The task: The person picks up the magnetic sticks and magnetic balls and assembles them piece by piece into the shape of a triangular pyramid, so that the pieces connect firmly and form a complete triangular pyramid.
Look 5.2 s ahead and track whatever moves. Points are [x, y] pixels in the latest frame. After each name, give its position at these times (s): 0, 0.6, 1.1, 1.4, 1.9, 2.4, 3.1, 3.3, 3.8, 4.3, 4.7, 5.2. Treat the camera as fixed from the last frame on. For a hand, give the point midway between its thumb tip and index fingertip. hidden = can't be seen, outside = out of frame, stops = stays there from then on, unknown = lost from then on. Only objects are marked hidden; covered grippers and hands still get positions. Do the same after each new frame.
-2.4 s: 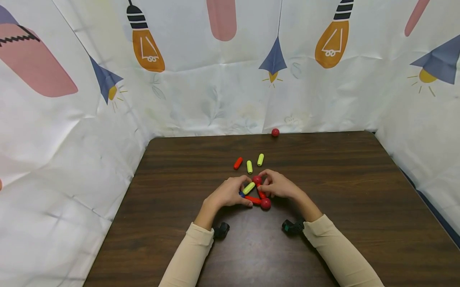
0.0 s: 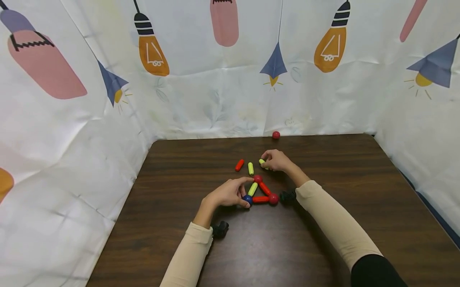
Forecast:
yellow magnetic stick: [263, 163] [270, 166] [264, 170] [264, 170] [264, 170] [266, 169] [267, 171] [269, 170] stops
left hand: [246, 195] [247, 194] [248, 195] [248, 195] [248, 194] [248, 193] [245, 191] [240, 187] [227, 174] [234, 167] [232, 165] [233, 172]
right hand: [256, 164] [264, 165] [258, 170] [257, 171] [258, 173] [259, 175] [260, 177] stops

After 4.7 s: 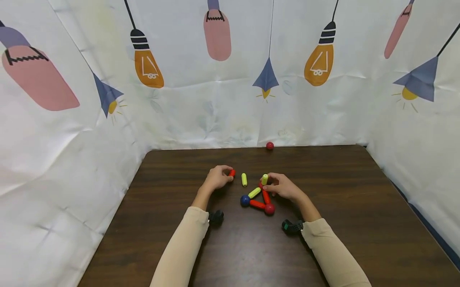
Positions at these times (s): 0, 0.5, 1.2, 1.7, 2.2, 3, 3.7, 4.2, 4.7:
triangular frame of magnetic sticks and balls: [259, 199] [260, 198] [260, 199] [259, 199] [261, 200] [268, 192] [266, 184] stops
yellow magnetic stick: [264, 179] [265, 179] [266, 180] [266, 180] [267, 180] [280, 177] stops
red magnetic stick: [231, 174] [232, 181] [241, 191] [243, 192] [247, 193] [256, 177] [262, 165] stops
left hand: [226, 175] [226, 182] [235, 192] [238, 193] [244, 194] [237, 186] [236, 176] [239, 178] [236, 181]
right hand: [256, 187] [256, 187] [256, 187] [256, 187] [257, 188] [269, 184] [274, 184] stops

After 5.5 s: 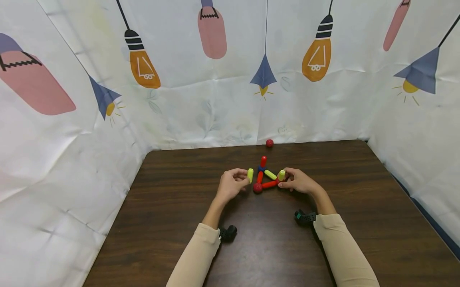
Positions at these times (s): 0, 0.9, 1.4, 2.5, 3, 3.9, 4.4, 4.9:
yellow magnetic stick: [281, 175] [281, 175] [279, 177] [277, 178] [272, 179] [266, 179] stops
right hand: [274, 184] [274, 184] [272, 185] [271, 181] [267, 182] [261, 183] stops

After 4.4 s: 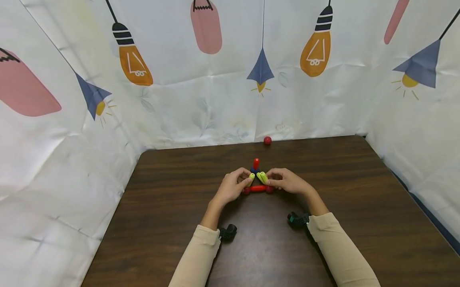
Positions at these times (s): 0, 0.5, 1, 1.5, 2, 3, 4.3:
red magnetic stick: [256, 163] [257, 163] [256, 164] [256, 164] [255, 169] [256, 171] [250, 179]
yellow magnetic stick: [250, 179] [251, 178] [251, 178] [249, 179] [250, 178] [249, 179] [258, 189]
left hand: [246, 179] [246, 178] [248, 170] [254, 169] [252, 173] [246, 179] [239, 184]

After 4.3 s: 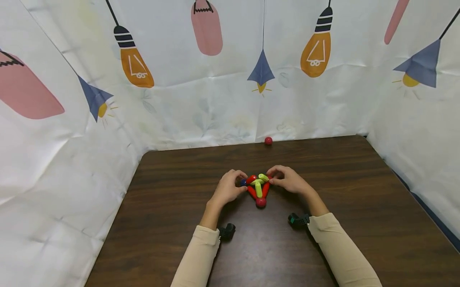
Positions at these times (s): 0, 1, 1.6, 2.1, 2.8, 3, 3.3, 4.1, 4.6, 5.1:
red magnetic ball: [268, 141] [268, 141] [267, 141] [270, 152] [257, 165] [253, 171] [251, 175] stops
right hand: [262, 179] [268, 149] [260, 143] [262, 155] [249, 167] [246, 172] [244, 177] [245, 179] [246, 180] [249, 178]

